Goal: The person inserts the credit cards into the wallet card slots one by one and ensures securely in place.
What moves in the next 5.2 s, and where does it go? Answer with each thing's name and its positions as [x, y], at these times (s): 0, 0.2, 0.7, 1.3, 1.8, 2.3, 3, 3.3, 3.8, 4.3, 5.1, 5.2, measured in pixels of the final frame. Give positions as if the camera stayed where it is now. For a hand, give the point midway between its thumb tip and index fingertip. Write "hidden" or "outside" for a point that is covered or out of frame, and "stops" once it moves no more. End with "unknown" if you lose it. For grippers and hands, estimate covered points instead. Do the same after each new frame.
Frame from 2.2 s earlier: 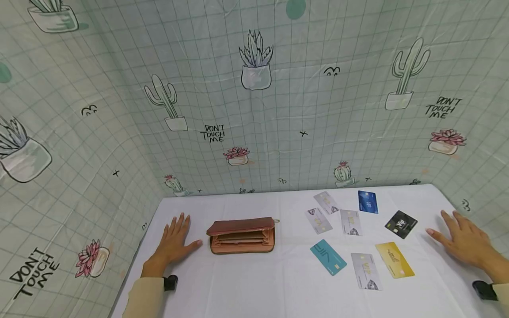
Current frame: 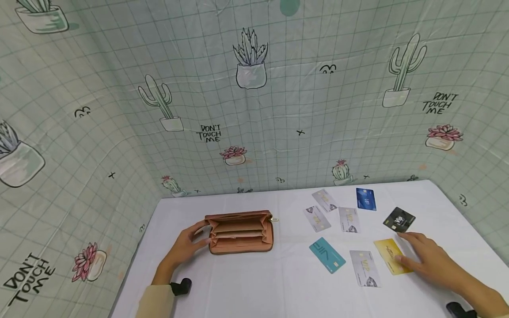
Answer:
brown zip wallet: [239, 232] [240, 231] [239, 226] [240, 224] stops
gold card: [393, 256] [393, 256] [392, 256] [393, 254] [392, 254] [392, 254] [390, 248] [382, 242] [365, 235] [350, 231] [329, 226] [328, 225]
right hand: [395, 243] [393, 245] [387, 249] [389, 248] [392, 250] [396, 247] [392, 237] [384, 233] [368, 225] [354, 221] [332, 218] [331, 217]

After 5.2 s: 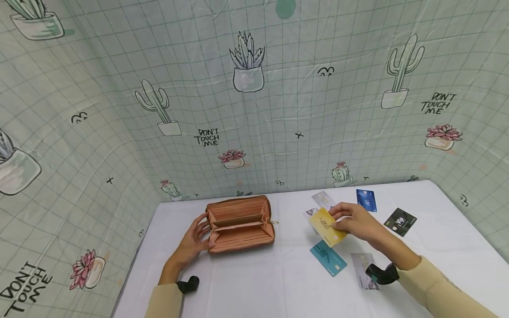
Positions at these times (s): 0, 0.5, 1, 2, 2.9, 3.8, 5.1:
gold card: [328, 227] [315, 220] [302, 216] [262, 206] [235, 201] [229, 202] [226, 207]
right hand: [330, 220] [318, 213] [304, 210] [268, 198] [240, 195] [235, 198] [229, 201]

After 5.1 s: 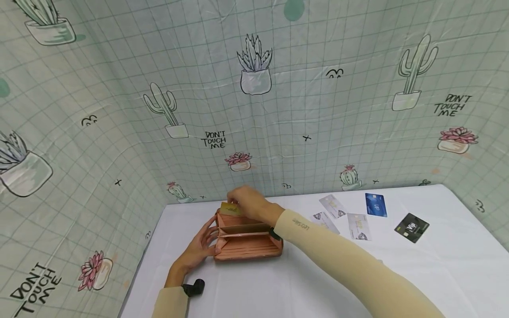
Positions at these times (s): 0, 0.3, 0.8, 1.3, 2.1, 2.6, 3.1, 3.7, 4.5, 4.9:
right hand: [235, 204] [233, 206] [232, 206] [231, 209] [232, 209] [234, 211] [238, 211] [240, 209] [281, 199] [313, 203]

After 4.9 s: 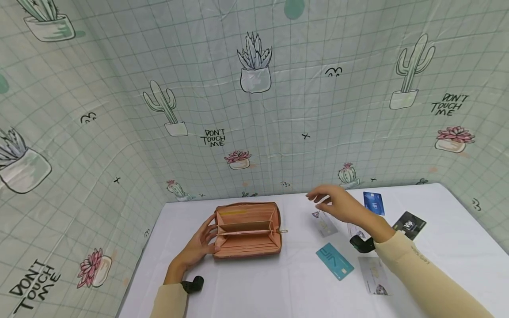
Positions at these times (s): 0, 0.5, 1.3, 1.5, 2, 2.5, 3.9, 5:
silver VIP card: [374, 276] [374, 276] [374, 276] [374, 276] [374, 275] [374, 273] [360, 249] [305, 210]
right hand: [312, 201] [348, 220] [373, 251] [373, 257] [368, 265] [371, 264] [359, 235] [311, 201]

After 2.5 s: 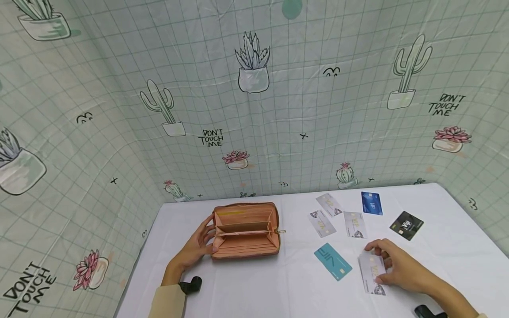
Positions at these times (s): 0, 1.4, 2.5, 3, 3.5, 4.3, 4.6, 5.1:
silver VIP card: [372, 273] [358, 248] [303, 210] [281, 200] [263, 198] [258, 202] stops
right hand: [369, 263] [357, 235] [309, 201] [286, 192] [268, 190] [262, 195] stops

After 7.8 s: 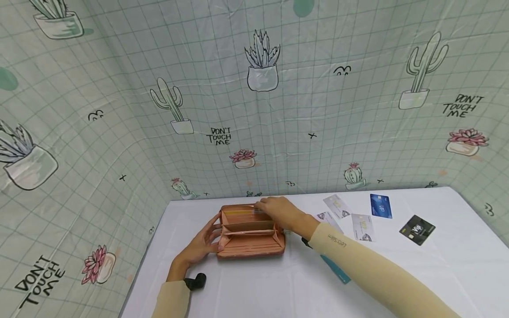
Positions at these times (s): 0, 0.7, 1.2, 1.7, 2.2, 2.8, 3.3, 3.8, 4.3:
teal VIP card: [338, 267] [338, 267] [338, 267] [338, 267] [338, 267] [338, 267] [338, 263] [339, 266] [337, 254]
right hand: [265, 212] [269, 209] [301, 210] [331, 228] [344, 246] [346, 257] [338, 261] [339, 258] [338, 247]

